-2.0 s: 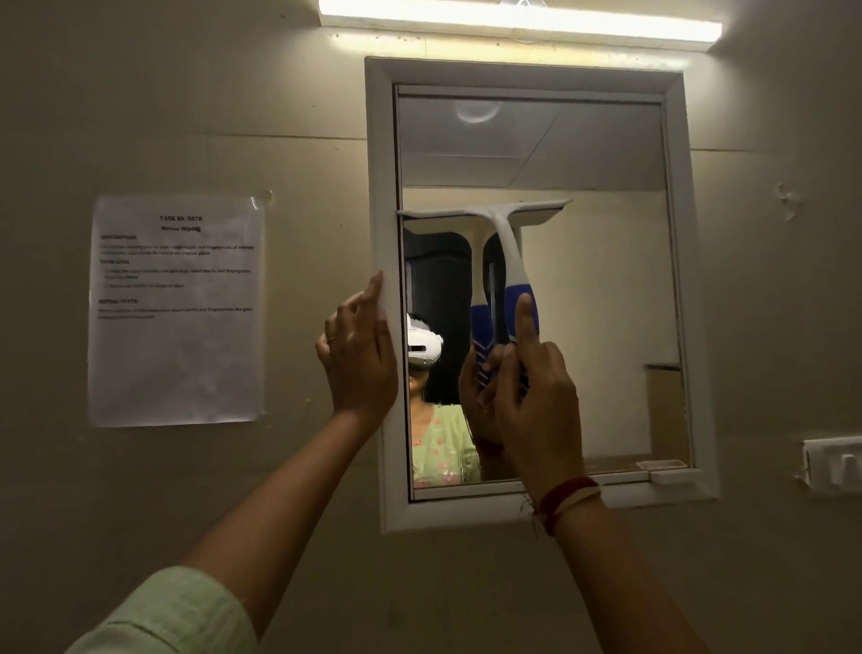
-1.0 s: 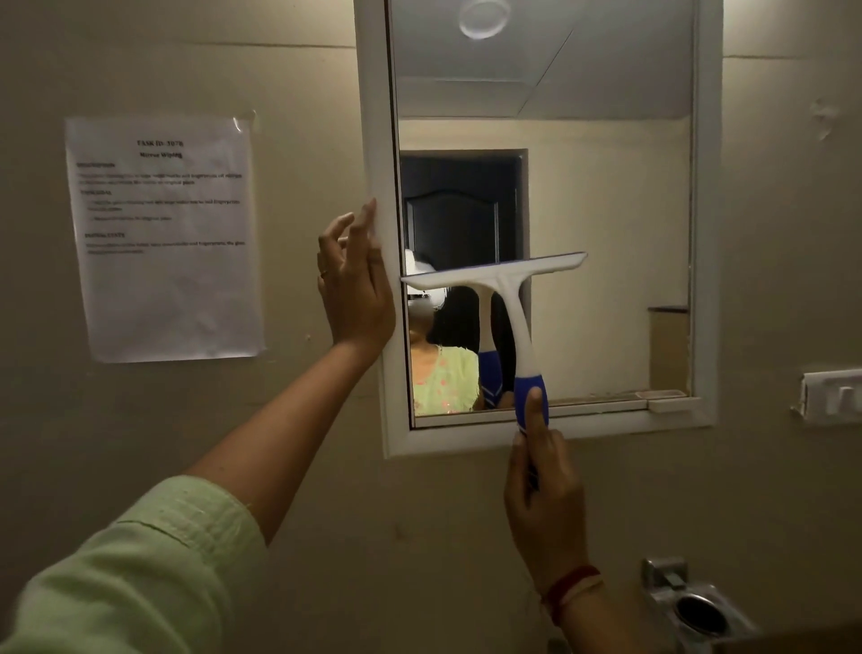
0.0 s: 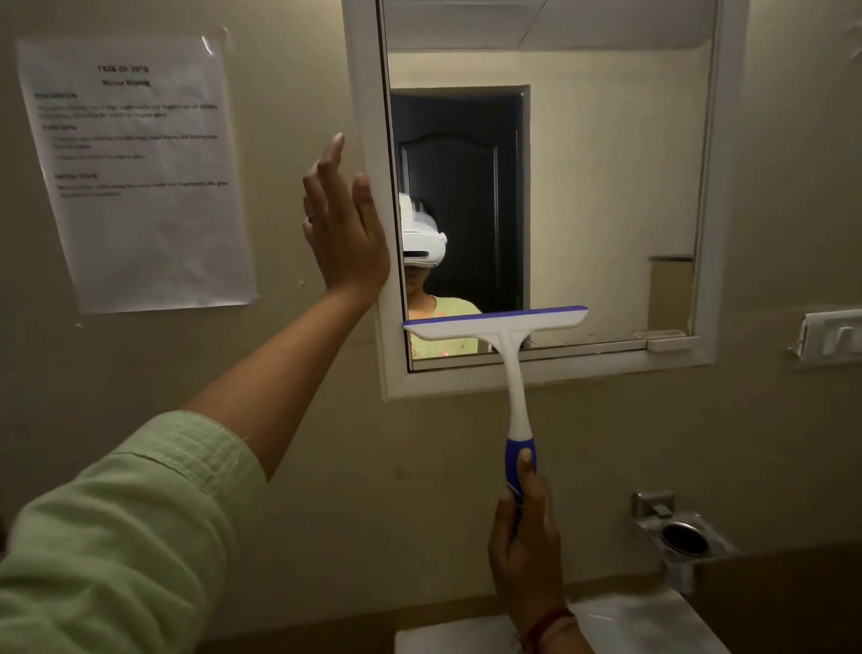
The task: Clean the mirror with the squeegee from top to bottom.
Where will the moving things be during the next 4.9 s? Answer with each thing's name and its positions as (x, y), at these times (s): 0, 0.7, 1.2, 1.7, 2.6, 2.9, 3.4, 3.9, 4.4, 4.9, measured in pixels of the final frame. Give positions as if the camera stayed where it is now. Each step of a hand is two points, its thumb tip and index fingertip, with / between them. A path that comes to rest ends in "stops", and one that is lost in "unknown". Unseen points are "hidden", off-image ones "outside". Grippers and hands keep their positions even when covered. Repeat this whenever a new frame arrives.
white squeegee with blue handle: (517, 402) (519, 435) (620, 272) outside outside outside outside (627, 87) (613, 206) (611, 315)
left hand: (355, 175)/(334, 142) (354, 175)/(331, 146) (363, 173)/(343, 131) (369, 177)/(356, 132) (372, 175)/(357, 131) (372, 174)/(356, 132) (372, 177)/(357, 133) (369, 177)/(354, 134) stops
right hand: (497, 495)/(521, 444) (496, 531)/(518, 479) (588, 381)/(622, 334) (638, 96)/(679, 40) outside (611, 11)/outside (616, 66)/(648, 10) (610, 181)/(639, 129) (594, 299)/(610, 260) (600, 409)/(612, 366)

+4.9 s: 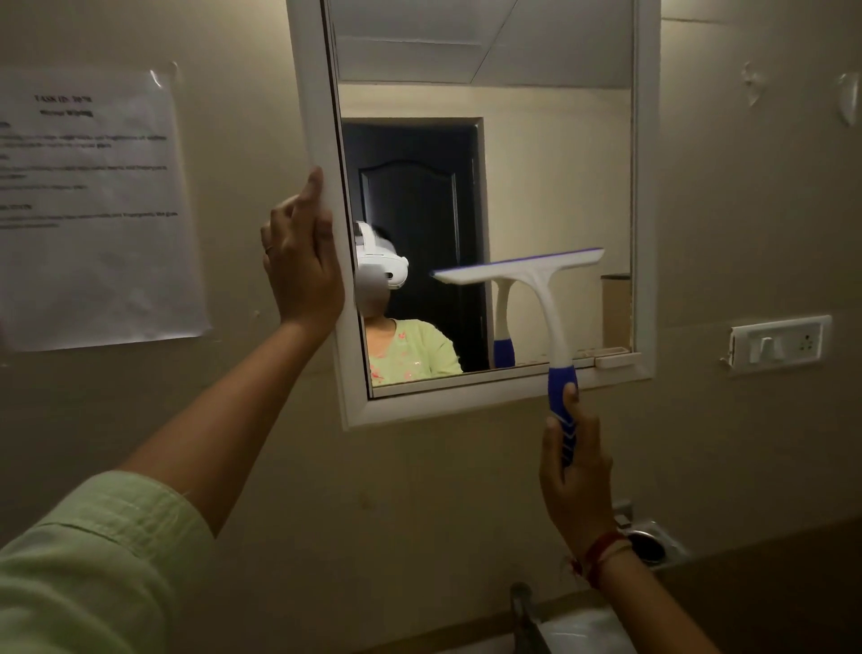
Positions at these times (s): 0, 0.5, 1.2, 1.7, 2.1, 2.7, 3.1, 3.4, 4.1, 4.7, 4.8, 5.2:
white squeegee with blue handle: (558, 337) (559, 416) (588, 413) (675, 46) outside outside outside (617, 6) (630, 220) (624, 359) (624, 367) (620, 401)
left hand: (320, 212)/(307, 173) (318, 207)/(313, 177) (315, 217)/(316, 193) (254, 136)/(232, 115) (270, 71)/(267, 118) (339, 215)/(311, 148) (322, 255)/(311, 138) (349, 289)/(314, 135) (366, 321)/(316, 152) (360, 330)/(320, 158) stops
right hand: (553, 427)/(562, 385) (550, 504)/(565, 460) (575, 507)/(600, 470) (672, 143)/(700, 96) (601, 63)/(628, 16) (601, 50)/(620, 9) (609, 41)/outside (611, 87)/(633, 38) (635, 304)/(645, 256) (622, 449)/(642, 399) (622, 461)/(641, 410) (620, 497)/(635, 444)

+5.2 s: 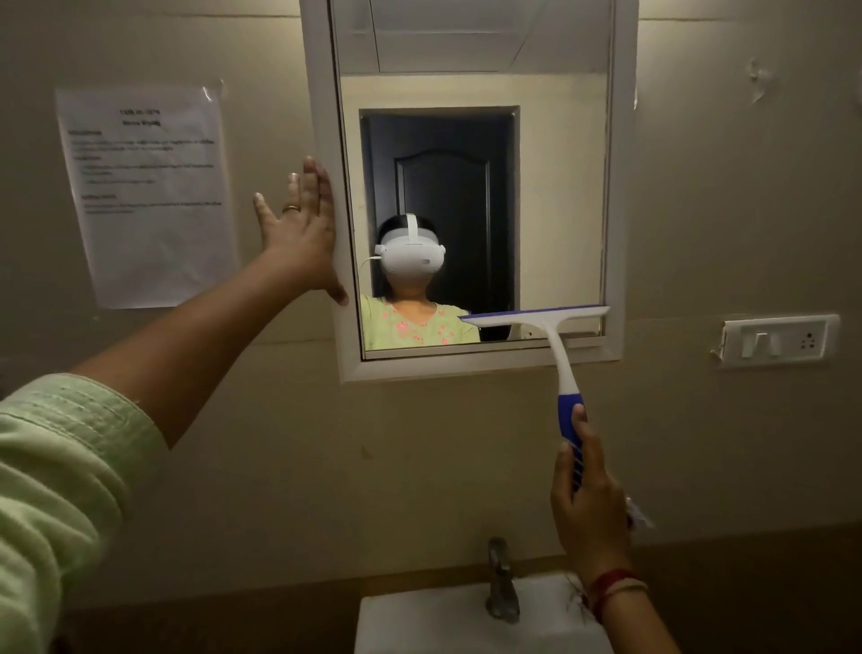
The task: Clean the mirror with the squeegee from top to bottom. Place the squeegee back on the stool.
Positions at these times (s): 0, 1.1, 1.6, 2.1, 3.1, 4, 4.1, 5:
white squeegee with blue handle: (566, 372) (565, 396) (569, 389) (583, 370) (565, 393) (487, 644) outside outside
left hand: (355, 304)/(320, 166) (357, 305)/(319, 171) (355, 306)/(320, 170) (355, 306)/(320, 174) (369, 358)/(326, 315) outside outside outside
right hand: (558, 452)/(573, 408) (560, 478)/(577, 434) (564, 470)/(581, 420) (579, 445)/(594, 400) (587, 482)/(587, 435) outside outside outside

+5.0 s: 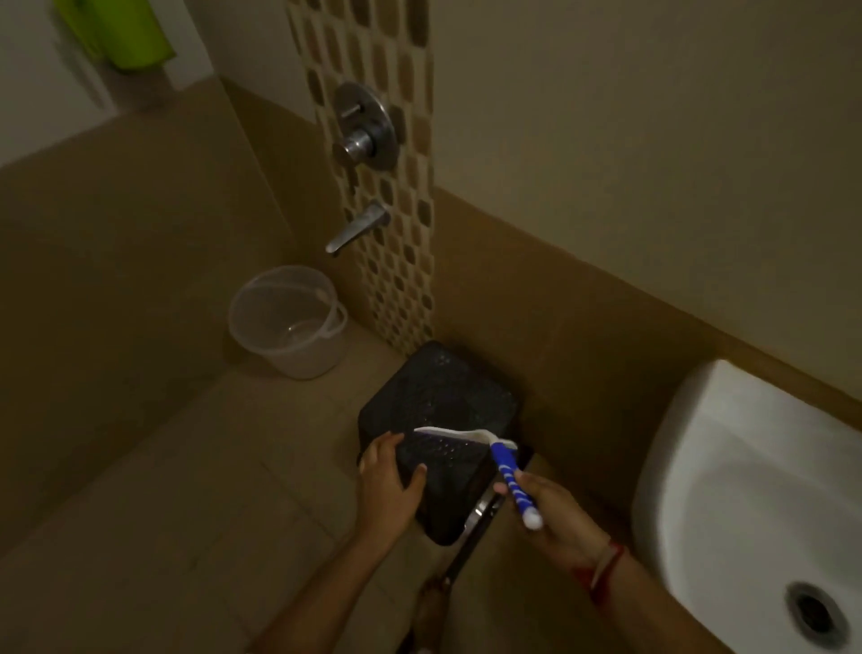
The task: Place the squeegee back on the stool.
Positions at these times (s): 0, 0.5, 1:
white squeegee with blue handle: (497, 446) (447, 388) (442, 408)
left hand: (421, 465)/(400, 432) (400, 450)/(387, 425) (403, 444)/(390, 420)
right hand: (514, 477)/(498, 478) (451, 414)/(449, 406) (446, 443)/(447, 437)

